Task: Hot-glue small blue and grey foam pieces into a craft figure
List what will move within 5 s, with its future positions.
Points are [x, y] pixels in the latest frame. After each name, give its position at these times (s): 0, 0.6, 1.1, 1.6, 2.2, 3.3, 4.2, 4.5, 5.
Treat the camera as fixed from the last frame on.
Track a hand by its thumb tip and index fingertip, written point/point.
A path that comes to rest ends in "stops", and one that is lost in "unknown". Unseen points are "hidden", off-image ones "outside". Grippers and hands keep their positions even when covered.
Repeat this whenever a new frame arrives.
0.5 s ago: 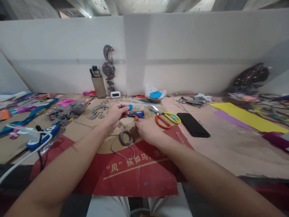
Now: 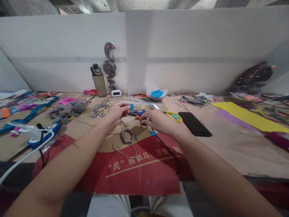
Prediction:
small blue foam piece: [132, 107] [139, 110] [138, 111] [137, 113] [135, 123] [135, 123] [138, 115] [139, 114] [135, 109]
blue hot glue gun: [139, 113] [139, 113] [139, 113] [143, 115] [143, 112] [141, 108] stops
left hand: [133, 107]/[131, 106] [140, 111]/[138, 109] [136, 110]/[137, 111] [137, 114]/[134, 112] [135, 121]/[134, 120] [135, 124]/[137, 124] [139, 117]/[136, 116] [139, 115]/[137, 115] [135, 109]/[135, 109]
right hand: [142, 121]/[140, 123] [142, 111]/[141, 112] [152, 102]/[150, 107] [139, 119]/[142, 113] [147, 119]/[146, 114] [142, 116]/[141, 117] [141, 114]/[140, 116] [141, 112]/[141, 115] [151, 101]/[149, 109]

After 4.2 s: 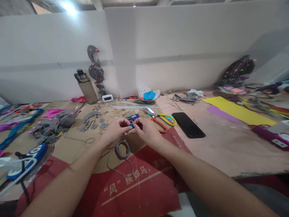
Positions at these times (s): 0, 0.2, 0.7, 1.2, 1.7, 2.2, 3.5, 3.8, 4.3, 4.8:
small blue foam piece: [132, 125] [133, 125] [128, 121] [123, 117] [117, 112] hidden hidden hidden hidden hidden
scissors with red and yellow handles: [158, 119] [158, 119] [158, 119] [155, 117] [154, 110] [139, 125] stops
left hand: [133, 128]/[130, 127] [133, 127]/[130, 126] [128, 121]/[127, 121] [121, 121]/[123, 120] [117, 115]/[115, 111] [118, 119]/[118, 116] [121, 121]/[121, 117] [122, 121]/[121, 117] [122, 119]/[120, 118] [122, 122]/[120, 119]
right hand: [134, 125]/[134, 126] [135, 123]/[135, 126] [144, 111]/[143, 119] [156, 123]/[156, 121] [153, 117]/[152, 104] [143, 132]/[137, 120] [145, 129]/[137, 121] [145, 131]/[137, 122] stops

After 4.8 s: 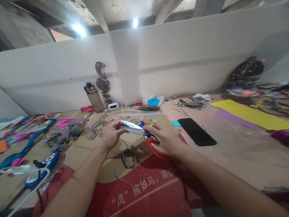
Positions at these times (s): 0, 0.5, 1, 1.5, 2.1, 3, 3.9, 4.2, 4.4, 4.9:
small blue foam piece: hidden hidden hidden [132, 129] [134, 141] stops
scissors with red and yellow handles: [145, 133] [145, 133] [146, 133] [153, 124] [161, 127] [165, 131] stops
left hand: [128, 130]/[126, 127] [129, 129]/[126, 127] [128, 129]/[127, 127] [133, 131]/[132, 129] [132, 131]/[132, 132] [118, 122]/[122, 119] [136, 130]/[133, 132] [134, 128]/[131, 133] [131, 124]/[130, 127] [136, 129]/[134, 123]
right hand: [150, 140]/[143, 129] [150, 139]/[143, 128] [150, 138]/[143, 128] [155, 129]/[151, 120] [163, 131]/[166, 126] [131, 135]/[127, 137] [133, 129]/[133, 128] unknown

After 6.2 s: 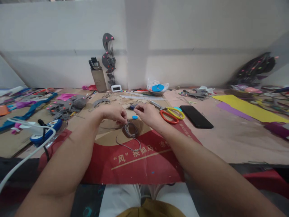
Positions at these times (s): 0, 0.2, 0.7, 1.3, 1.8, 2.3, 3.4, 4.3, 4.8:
small blue foam piece: [135, 118] [135, 118] [135, 118] [135, 118] [135, 118] [135, 118] [135, 118] [136, 100] [136, 99]
coil of grey cord: [130, 130] [128, 121] [126, 123] [131, 138] [132, 135] stops
left hand: [126, 124]/[125, 125] [128, 117]/[128, 116] [125, 117]/[125, 114] [117, 115]/[116, 115] [114, 118]/[113, 119] [137, 108]/[134, 108] [136, 115]/[136, 114] [136, 100]/[136, 100] [137, 99]/[135, 99]
right hand: [136, 111]/[134, 112] [135, 108]/[132, 106] [127, 119]/[126, 111] [128, 133]/[130, 135] [129, 121]/[134, 126] [135, 104]/[136, 106] [148, 92]/[150, 94] [139, 101]/[137, 98] [139, 99]/[140, 97]

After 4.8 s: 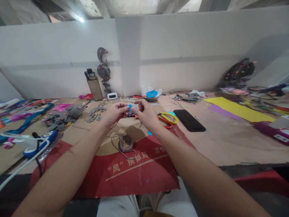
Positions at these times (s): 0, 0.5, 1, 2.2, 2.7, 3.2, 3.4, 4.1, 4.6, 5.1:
small blue foam piece: [130, 107] [133, 110] [128, 108] [131, 111] [120, 103] [122, 104] [121, 104] [117, 102] stops
blue hot glue gun: [131, 115] [131, 115] [131, 115] hidden [137, 114] [138, 101] [142, 99] [134, 100] stops
left hand: [131, 107]/[129, 107] [133, 110]/[132, 108] [131, 108]/[128, 108] [132, 109]/[132, 112] [121, 103]/[120, 103] [124, 105]/[122, 104] [123, 105]/[120, 104] [119, 103]/[116, 102] stops
right hand: [133, 108]/[134, 105] [139, 104]/[139, 103] [134, 110]/[132, 108] [133, 112]/[133, 112] [140, 109]/[141, 111] [141, 110]/[143, 108] [140, 109]/[141, 103] [134, 110]/[134, 100] stops

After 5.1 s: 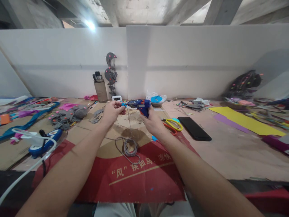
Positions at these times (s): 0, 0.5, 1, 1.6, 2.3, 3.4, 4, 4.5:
small blue foam piece: [124, 104] [124, 104] [125, 105] [133, 108] [136, 111] stops
left hand: [126, 106]/[123, 105] [127, 107]/[123, 105] [127, 106]/[124, 105] [135, 110]/[132, 109] [139, 112]/[136, 112] [139, 114]/[135, 114] [138, 115]/[135, 115] [137, 112]/[134, 111]
right hand: [140, 114]/[141, 103] [141, 114]/[141, 103] [143, 113]/[144, 107] [138, 112]/[139, 108] [140, 110]/[140, 111] stops

